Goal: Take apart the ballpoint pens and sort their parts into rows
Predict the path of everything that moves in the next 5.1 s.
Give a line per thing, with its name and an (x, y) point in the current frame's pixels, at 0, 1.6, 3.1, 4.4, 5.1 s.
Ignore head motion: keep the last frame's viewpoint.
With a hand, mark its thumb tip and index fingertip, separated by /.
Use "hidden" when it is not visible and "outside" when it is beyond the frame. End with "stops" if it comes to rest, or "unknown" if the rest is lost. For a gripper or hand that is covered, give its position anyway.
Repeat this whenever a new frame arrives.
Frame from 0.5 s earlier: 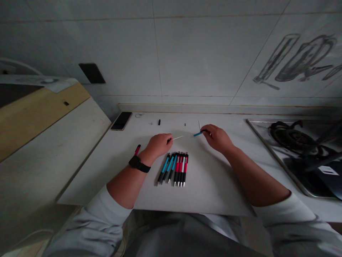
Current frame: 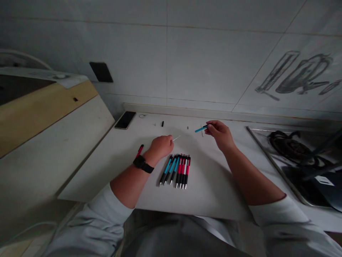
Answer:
blue pen barrel: (201, 128) hidden (130, 151) stops
white ink refill: (176, 138) (130, 111) (178, 133) (203, 132) (202, 133)
black pen grip: hidden (128, 118) (168, 136) (170, 139) (170, 140)
left hand: (171, 141)/(171, 143) (132, 117)/(135, 120) (174, 138)/(174, 135) (175, 141)/(175, 140) (175, 142)/(175, 141)

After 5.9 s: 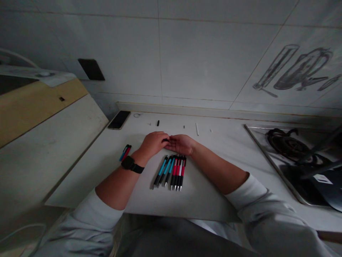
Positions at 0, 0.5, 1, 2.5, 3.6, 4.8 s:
black pen grip: (165, 140) (164, 137) (164, 137) (164, 135) (172, 135) (171, 137)
small pen spring: hidden hidden (187, 124) (182, 125) stops
left hand: (167, 143)/(169, 142) (168, 140)/(169, 138) (169, 140)/(168, 139) (166, 138)/(169, 135) (168, 135)/(166, 142) (147, 125)/(147, 126)
right hand: (170, 138)/(167, 137) (175, 133)/(175, 130) (190, 124)/(188, 125) (181, 125)/(181, 125) (174, 135)/(173, 138) (173, 138)/(171, 137)

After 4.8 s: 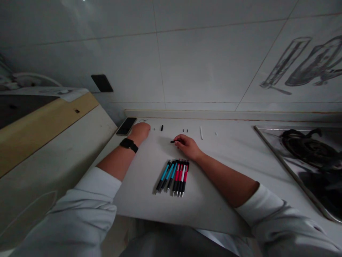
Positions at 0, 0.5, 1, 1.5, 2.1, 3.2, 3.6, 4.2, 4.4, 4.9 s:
black pen grip: (174, 141) (173, 142) (175, 138) (168, 128) (165, 128) stops
red pen barrel: (186, 173) (186, 173) (186, 173) (186, 173) (186, 173) (186, 173) (186, 173) (190, 173) (197, 168) (186, 146)
black pen grip: (184, 187) (184, 187) (184, 187) (184, 187) (184, 187) (184, 187) (184, 187) (184, 187) (188, 179) (174, 146)
left hand: (152, 130)/(152, 131) (152, 130)/(154, 129) (160, 130)/(158, 131) (170, 146)/(169, 147) (171, 146)/(169, 147) (171, 147)/(169, 148) (171, 147)/(168, 150) (171, 147)/(169, 150) (172, 146)/(169, 149) (176, 149)/(177, 145)
right hand: (175, 143)/(174, 141) (175, 143)/(173, 142) (178, 138)/(177, 136) (171, 126)/(169, 127) (166, 126)/(167, 128) (185, 143)/(182, 143) (195, 161)/(190, 161) (196, 168)/(191, 169) (202, 165)/(200, 164) (194, 150)/(194, 148)

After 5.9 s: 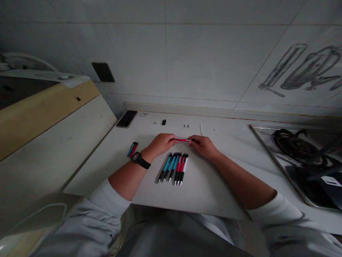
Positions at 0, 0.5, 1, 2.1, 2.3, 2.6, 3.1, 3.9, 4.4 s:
red pen barrel: (185, 140) (185, 141) (187, 142) (187, 143) (187, 142) (189, 141) (195, 138) (203, 141) (207, 127)
right hand: (190, 142)/(187, 141) (189, 143)/(187, 142) (188, 143)/(186, 143) (188, 145)/(186, 142) (187, 144)/(185, 142) (188, 145)/(186, 143) (194, 139)/(194, 138) (203, 143)/(201, 142) (211, 127)/(213, 127)

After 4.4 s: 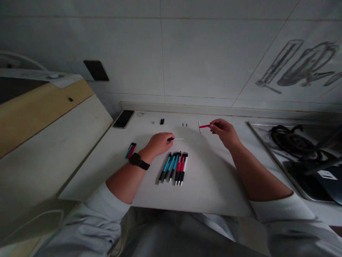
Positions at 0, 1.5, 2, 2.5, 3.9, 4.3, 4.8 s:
red pen barrel: (206, 126) (125, 149) stops
right hand: (210, 125)/(211, 125) (126, 142)/(132, 142) (127, 147)/(129, 144) (135, 116)/(139, 118) (219, 127)/(216, 126) (220, 129)/(216, 127) (215, 130)/(214, 127)

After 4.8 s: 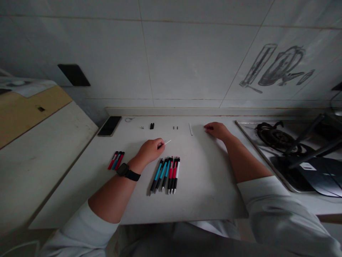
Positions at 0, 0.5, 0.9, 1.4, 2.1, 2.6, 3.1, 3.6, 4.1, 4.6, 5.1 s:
white ink refill: (167, 142) (168, 142) (167, 142) (168, 141) (169, 141) (173, 138) (191, 109) (190, 127) stops
right hand: (206, 131)/(204, 128) (208, 131)/(205, 129) (206, 130)/(204, 128) (203, 130)/(202, 128) (174, 141)/(174, 142) (178, 136)/(179, 140) (200, 106)/(198, 110) (187, 120)/(189, 123) (188, 123)/(190, 122) (188, 122)/(190, 122) (163, 135)/(165, 138)

